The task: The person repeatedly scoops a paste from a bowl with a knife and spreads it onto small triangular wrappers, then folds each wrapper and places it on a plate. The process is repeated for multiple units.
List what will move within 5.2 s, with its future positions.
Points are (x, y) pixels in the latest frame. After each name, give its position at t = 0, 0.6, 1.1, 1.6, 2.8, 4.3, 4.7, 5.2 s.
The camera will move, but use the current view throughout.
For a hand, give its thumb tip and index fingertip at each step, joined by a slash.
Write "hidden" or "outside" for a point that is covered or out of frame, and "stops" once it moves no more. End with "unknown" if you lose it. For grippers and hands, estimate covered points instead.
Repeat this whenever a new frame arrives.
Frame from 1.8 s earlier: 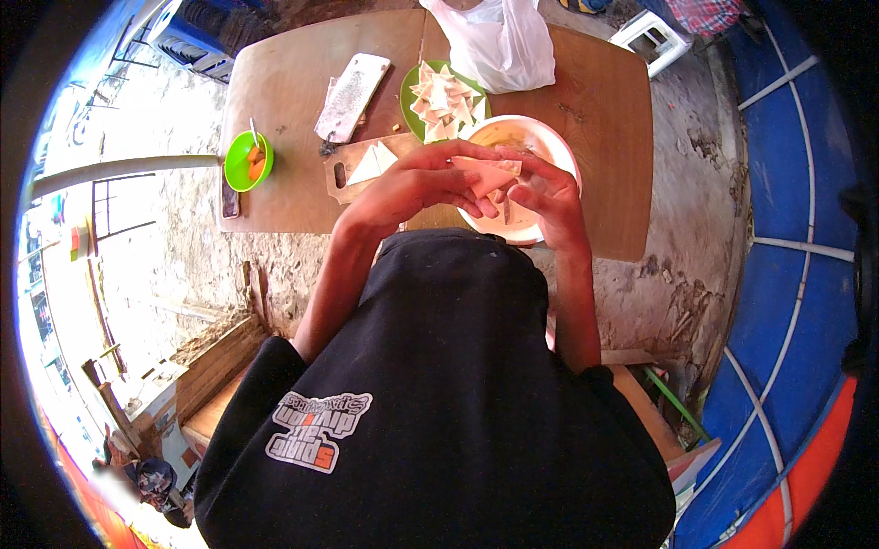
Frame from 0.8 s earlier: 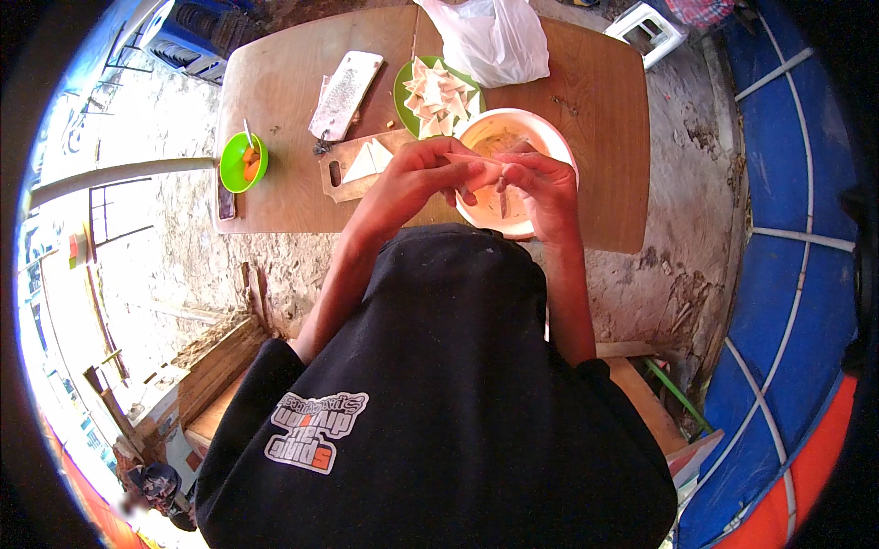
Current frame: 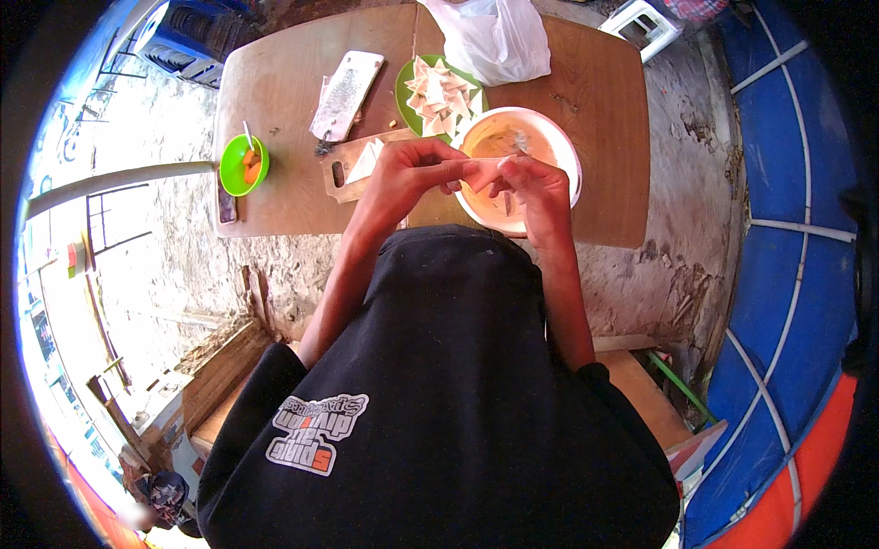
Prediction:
black-handled knife: (529, 185) (529, 185) (529, 185) (529, 185) (538, 181) (537, 194) (534, 195) (543, 206)
triangular wrapper: (483, 172) (412, 157) (415, 129) (465, 96) hidden hidden hidden hidden
triangular wrapper: (363, 163) (363, 163) (363, 163) (363, 163) (381, 153) (485, 140) (482, 136) (463, 142)
left hand: (466, 165)/(470, 165) (383, 153)/(391, 160) (336, 153)/(339, 147) (292, 165)/(295, 154) (389, 164)/(386, 153) (473, 124)/(489, 132) (462, 122)/(486, 130) (447, 130)/(461, 134)
right hand: (498, 169)/(490, 166) (415, 167)/(413, 164) (414, 142)/(414, 134) (470, 93)/(468, 93) (548, 186)/(557, 186) (540, 210)/(539, 193) (536, 212)/(533, 186) (545, 215)/(549, 200)

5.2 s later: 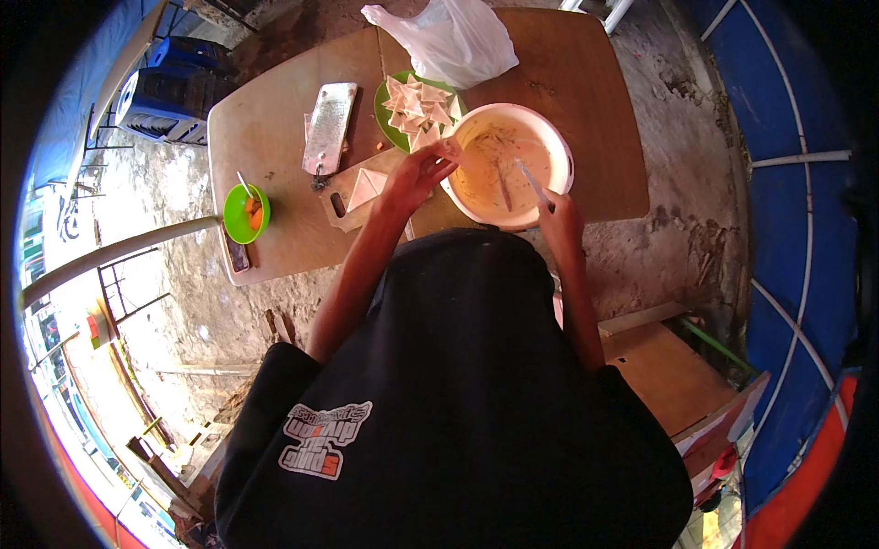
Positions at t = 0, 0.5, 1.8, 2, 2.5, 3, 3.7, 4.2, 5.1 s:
black-handled knife: (541, 195) (528, 195) (540, 189) (543, 191) (527, 179) (531, 183) (505, 176) (502, 178) (528, 163)
triangular wrapper: (449, 150) (459, 159) (457, 131) (451, 131) (456, 157) (452, 160) (459, 130) (469, 126) (467, 128)
left hand: (431, 142)/(446, 142) (440, 150)/(451, 153) (432, 126)/(450, 126) (430, 133)/(447, 131) (439, 148)/(453, 149) (435, 151)/(449, 151) (438, 126)/(462, 125) (447, 121)/(472, 121) (438, 125)/(465, 125)
right hand: (545, 204)/(545, 187) (529, 199)/(531, 186) (546, 202)/(542, 185) (545, 200)/(544, 187) (523, 171)/(521, 161) (534, 182)/(529, 171) (512, 191)/(510, 175) (506, 190)/(500, 168) (536, 172)/(529, 153)

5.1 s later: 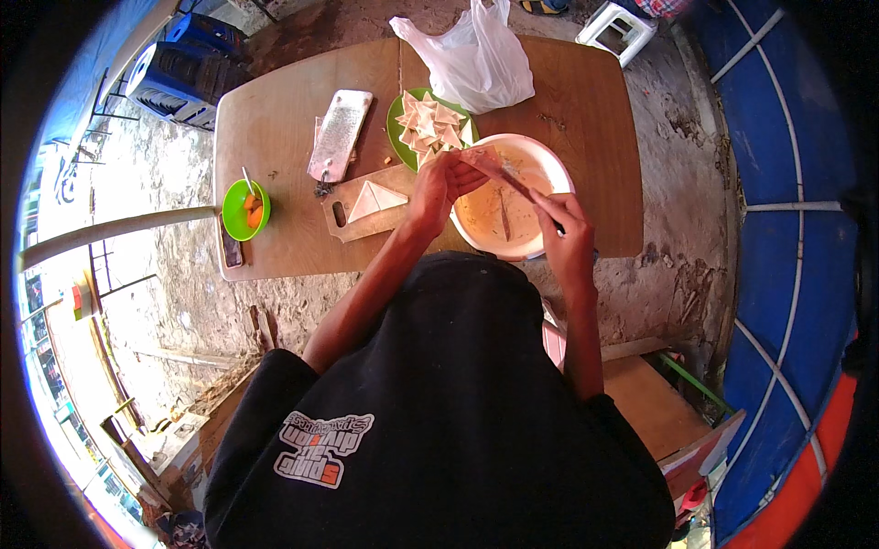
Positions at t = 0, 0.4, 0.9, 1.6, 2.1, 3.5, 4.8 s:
black-handled knife: (534, 198) (544, 199) (543, 188) (541, 188) (536, 192) (521, 228) (482, 248)
triangular wrapper: (479, 156) (481, 158) (478, 154) (480, 150) (472, 142) (460, 144) (463, 181)
left hand: (452, 150)/(478, 154) (450, 150)/(478, 154) (443, 146)/(473, 148) (443, 144)/(473, 144) (440, 141)/(460, 146) (426, 144)/(451, 144) (440, 175)/(454, 177)
right hand: (541, 209)/(538, 190) (546, 204)/(543, 187) (549, 200)/(547, 182) (550, 199)/(547, 180) (546, 208)/(541, 188) (527, 236)/(524, 233) (490, 253)/(484, 253)

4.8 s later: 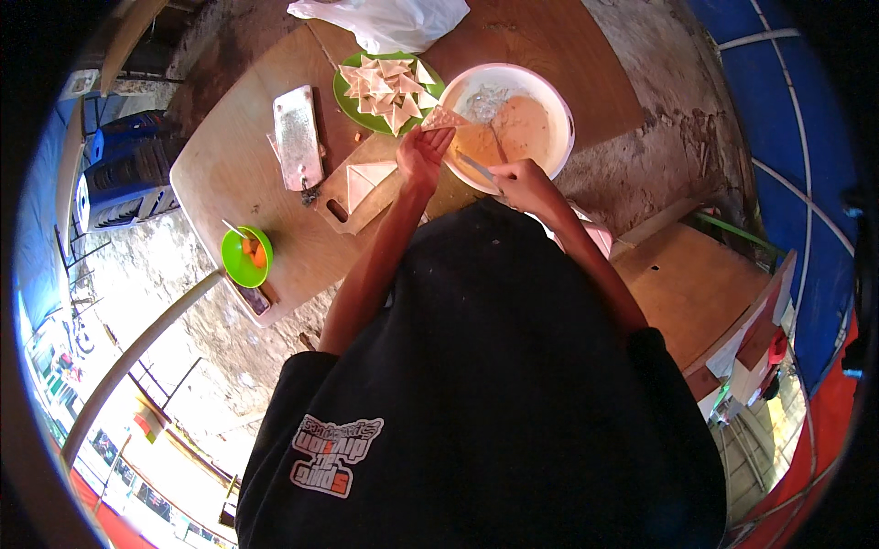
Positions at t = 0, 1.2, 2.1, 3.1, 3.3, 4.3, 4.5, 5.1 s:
black-handled knife: (492, 177) (479, 176) (477, 114) (514, 123) (538, 137) (550, 177) stops
triangular wrapper: (441, 121) (444, 118) (434, 81) (405, 91) (390, 98) (443, 152) (440, 155) (433, 162)
left hand: (415, 126)/(430, 122) (415, 125)/(431, 120) (395, 97)/(424, 80) (369, 106)/(391, 90) (352, 117)/(371, 101) (383, 122)/(431, 122) (384, 128)/(425, 126) (392, 142)/(411, 140)
right hand: (502, 178)/(496, 181) (481, 178)/(478, 171) (494, 135)/(482, 108) (530, 137)/(518, 118) (543, 142)/(538, 128) (472, 168)/(447, 114) (469, 177)/(440, 126) (447, 177)/(438, 143)

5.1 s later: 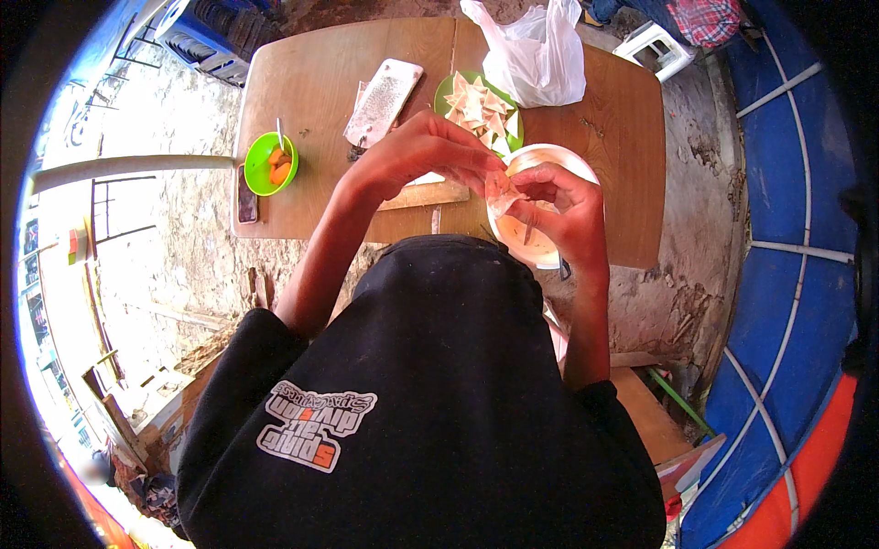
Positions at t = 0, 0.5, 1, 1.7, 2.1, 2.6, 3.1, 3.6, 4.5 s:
triangular wrapper: (501, 191) (509, 177) (516, 174) (519, 171) (510, 173) (516, 172) (521, 178) (504, 168) hidden
left hand: (484, 155)/(494, 165) (490, 152)/(498, 161) (510, 166)/(511, 165) (499, 152)/(510, 158) (500, 157)/(508, 165) (495, 150)/(510, 155) (500, 163)/(510, 159) (482, 159)/(482, 153) (398, 180)/(388, 192)
right hand: (505, 208)/(513, 180) (512, 195)/(518, 177) (513, 191)/(520, 173) (531, 167)/(534, 148) (516, 176)/(522, 150) (526, 203)/(538, 175) (525, 191)/(540, 177) (494, 179)/(496, 165) (485, 175)/(480, 186)

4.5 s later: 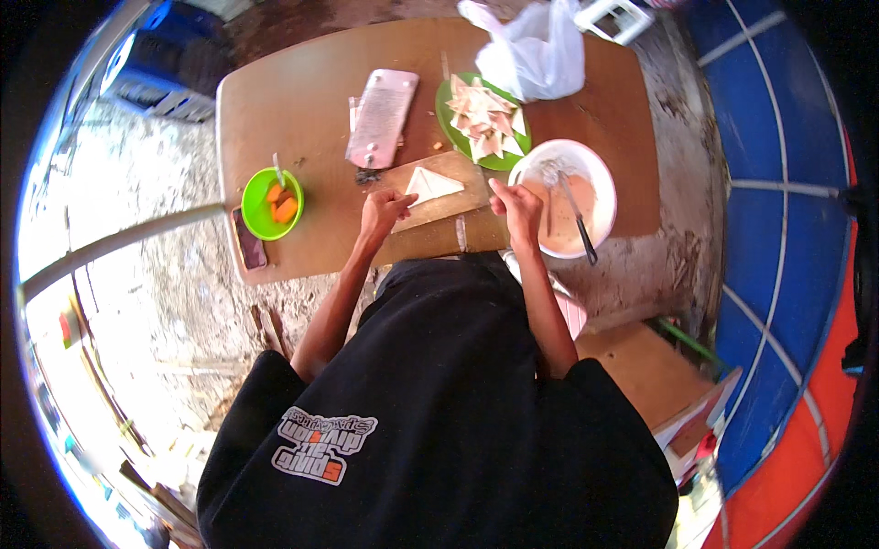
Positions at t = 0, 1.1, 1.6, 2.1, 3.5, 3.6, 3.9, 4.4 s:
black-handled knife: (578, 220) (601, 253) (596, 261) (570, 258) (556, 259) (556, 258) (551, 243) (555, 255)
white bowl of paste: (562, 198) (576, 216) stops
left hand: (414, 196)/(406, 210) (523, 244)/(520, 246) (538, 253)/(537, 249) (546, 263)/(547, 256) (544, 258)/(545, 251) (543, 258)/(545, 250) (542, 263)/(547, 253) (537, 242)/(534, 215)
right hand: (504, 179)/(499, 190) (604, 256)/(597, 251) (600, 274)/(598, 278) (578, 271)/(573, 271) (557, 267)/(554, 270) (557, 265)/(554, 269) (551, 252)/(547, 241) (557, 256)/(553, 255)

